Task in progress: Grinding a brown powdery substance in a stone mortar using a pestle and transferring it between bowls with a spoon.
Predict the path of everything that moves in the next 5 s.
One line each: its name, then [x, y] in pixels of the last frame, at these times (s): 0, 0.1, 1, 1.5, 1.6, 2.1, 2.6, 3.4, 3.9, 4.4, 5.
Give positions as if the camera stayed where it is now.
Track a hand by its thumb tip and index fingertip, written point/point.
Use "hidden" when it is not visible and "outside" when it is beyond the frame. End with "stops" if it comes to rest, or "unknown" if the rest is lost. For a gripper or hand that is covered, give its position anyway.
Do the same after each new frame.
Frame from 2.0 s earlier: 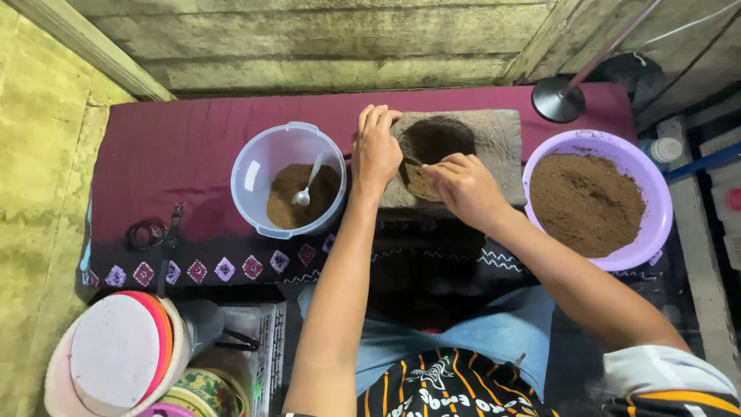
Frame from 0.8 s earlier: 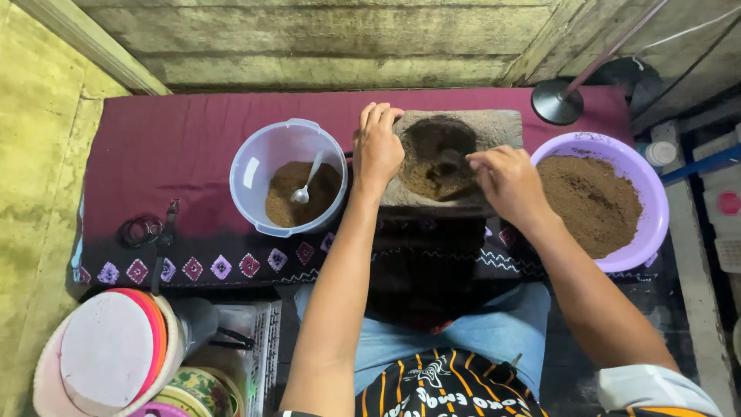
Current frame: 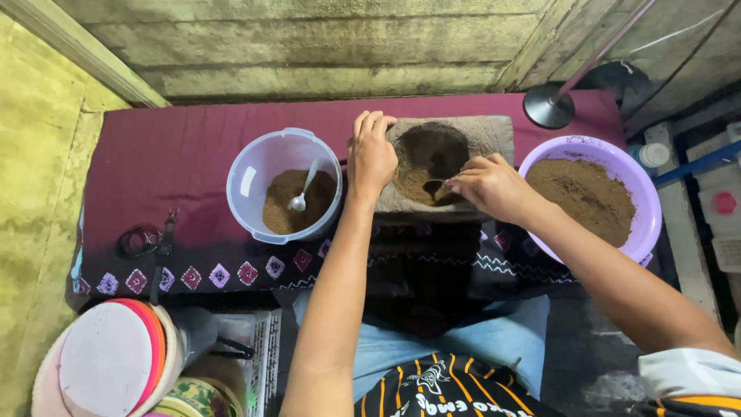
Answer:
metal spoon: [449, 185] [452, 160] [438, 175] [429, 184] [442, 181] [445, 168] [429, 174] [450, 161] [460, 160] [521, 160] [554, 192]
left hand: [381, 145]/[393, 126] [381, 145]/[394, 126] [382, 145]/[395, 124] [380, 145]/[394, 125] [380, 145]/[394, 125] [381, 146]/[394, 125] [381, 145]/[394, 125] [381, 145]/[394, 124] [384, 147]/[396, 123] [471, 156]/[486, 142] [696, 205]/[664, 207]
right hand: [453, 188]/[452, 189] [458, 167]/[454, 165] [447, 179]/[443, 181] [436, 187]/[435, 192] [450, 182]/[447, 186] [451, 175]/[445, 172] [439, 178]/[434, 180] [455, 164]/[452, 163] [463, 162]/[462, 159] [558, 169]/[547, 159] [645, 232]/[658, 208]

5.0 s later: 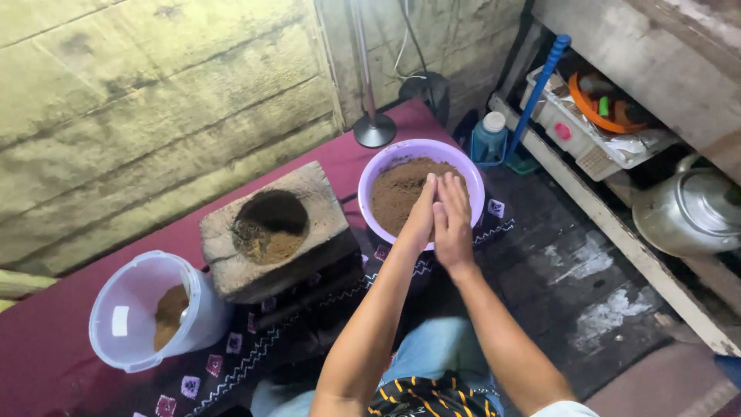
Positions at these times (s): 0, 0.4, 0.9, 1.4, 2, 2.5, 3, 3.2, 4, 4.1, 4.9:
metal spoon: [376, 201] [405, 206] [438, 213] stops
dark cylindrical pestle: hidden hidden [307, 299] [289, 310] [219, 295] [235, 192] [254, 214] [240, 221] [254, 229] [254, 216] [248, 217]
left hand: [437, 170]/[443, 176] [434, 198]/[441, 185] [264, 326]/[266, 310] [265, 333]/[255, 316] [171, 303]/[168, 289] [195, 200]/[195, 155] [220, 221]/[214, 208] [222, 221]/[213, 209] [218, 221]/[212, 208] stops
right hand: [436, 202]/[437, 180] [433, 220]/[433, 196] [345, 288]/[341, 276] [325, 302]/[312, 288] [267, 300]/[257, 282] [217, 192]/[228, 171] [260, 192]/[267, 214] [239, 198]/[243, 206] [251, 215]/[263, 225] [248, 195]/[261, 205] [239, 194]/[254, 207]

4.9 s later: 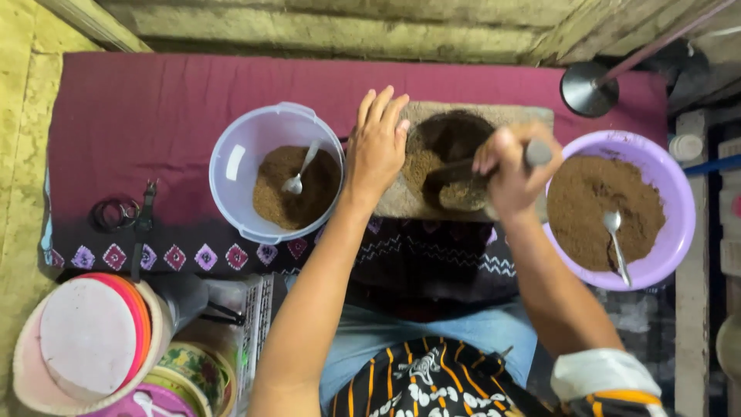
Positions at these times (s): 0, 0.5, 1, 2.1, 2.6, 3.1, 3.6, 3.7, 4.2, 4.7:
dark cylindrical pestle: [484, 166] [492, 158] [535, 157] [491, 151] [481, 177] [502, 178] [526, 195] [511, 200] [477, 160] [487, 184]
right hand: [498, 132]/[497, 156] [499, 127]/[497, 149] [560, 130]/[555, 144] [500, 112]/[499, 139] [485, 150]/[484, 173] [502, 159]/[505, 188] [541, 194]/[536, 215] [516, 189]/[514, 209] [469, 131]/[469, 153] [497, 159]/[497, 182]

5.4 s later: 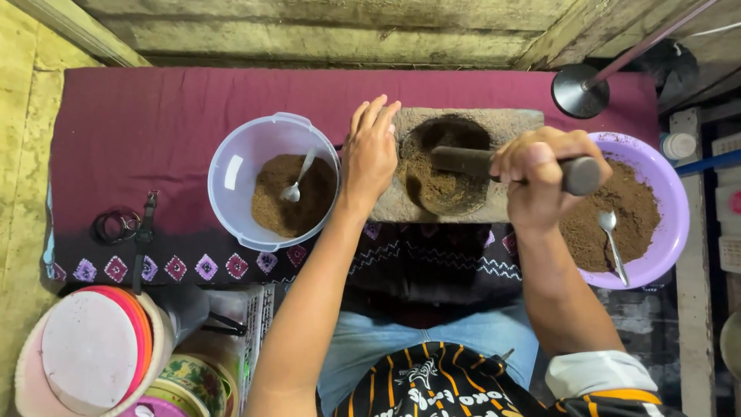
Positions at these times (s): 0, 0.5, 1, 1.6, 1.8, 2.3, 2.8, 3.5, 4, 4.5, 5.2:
dark cylindrical pestle: [509, 166] [490, 185] [485, 188] [470, 163] [509, 171] [512, 195] [457, 182] [511, 165] [495, 163] [505, 157] [508, 165]
right hand: [534, 141]/[527, 158] [493, 168]/[493, 194] [482, 165]/[484, 183] [469, 129]/[466, 152] [541, 143]/[536, 164] [525, 172]/[520, 197] [449, 158]/[451, 187] [528, 134]/[526, 162] [517, 135]/[519, 157] [518, 124]/[517, 142] [524, 140]/[521, 157]

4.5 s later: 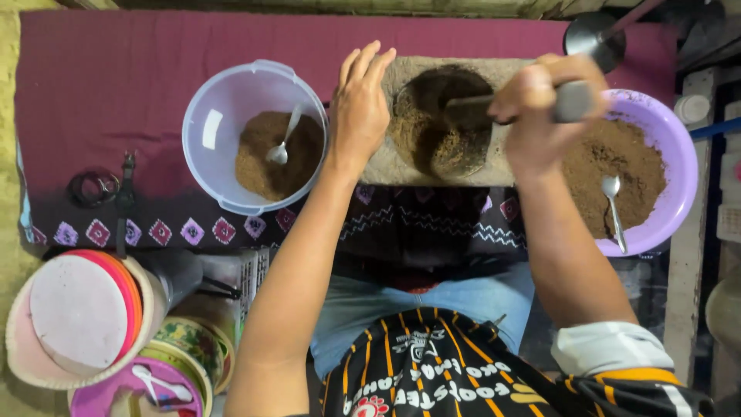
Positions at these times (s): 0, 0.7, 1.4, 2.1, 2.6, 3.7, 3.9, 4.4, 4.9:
dark cylindrical pestle: [512, 108] [514, 117] [465, 124] [514, 101] [463, 124] [423, 133] [428, 146] [453, 153] [479, 139]
left hand: [373, 81]/[391, 52] [372, 82]/[390, 52] [372, 77]/[390, 50] [373, 78]/[391, 49] [371, 77]/[393, 49] [432, 55]/[425, 100] [425, 75]/[414, 129] [472, 98]/[454, 150] [531, 87]/[510, 130]
right hand: [529, 68]/[526, 91] [535, 87]/[530, 108] [465, 90]/[475, 118] [532, 59]/[524, 96] [455, 85]/[457, 116] [497, 124]/[521, 86] [503, 123]/[524, 90] [506, 136]/[522, 89] [511, 141]/[522, 90]

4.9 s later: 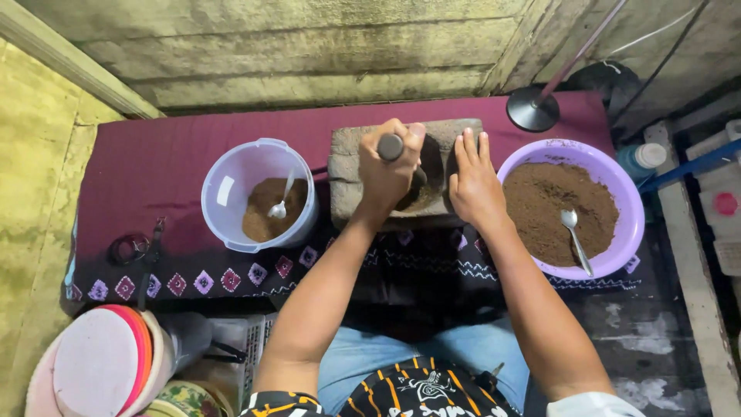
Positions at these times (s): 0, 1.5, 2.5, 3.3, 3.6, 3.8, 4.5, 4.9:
dark cylindrical pestle: [399, 162] [395, 156] [379, 166] [406, 164] [397, 140] [400, 150] [378, 145] [389, 138]
left hand: [425, 123]/[421, 155] [418, 123]/[408, 148] [389, 127]/[390, 157] [435, 137]/[423, 162] [425, 107]/[416, 141] [426, 120]/[412, 146] [399, 114]/[394, 149] [408, 99]/[402, 132]

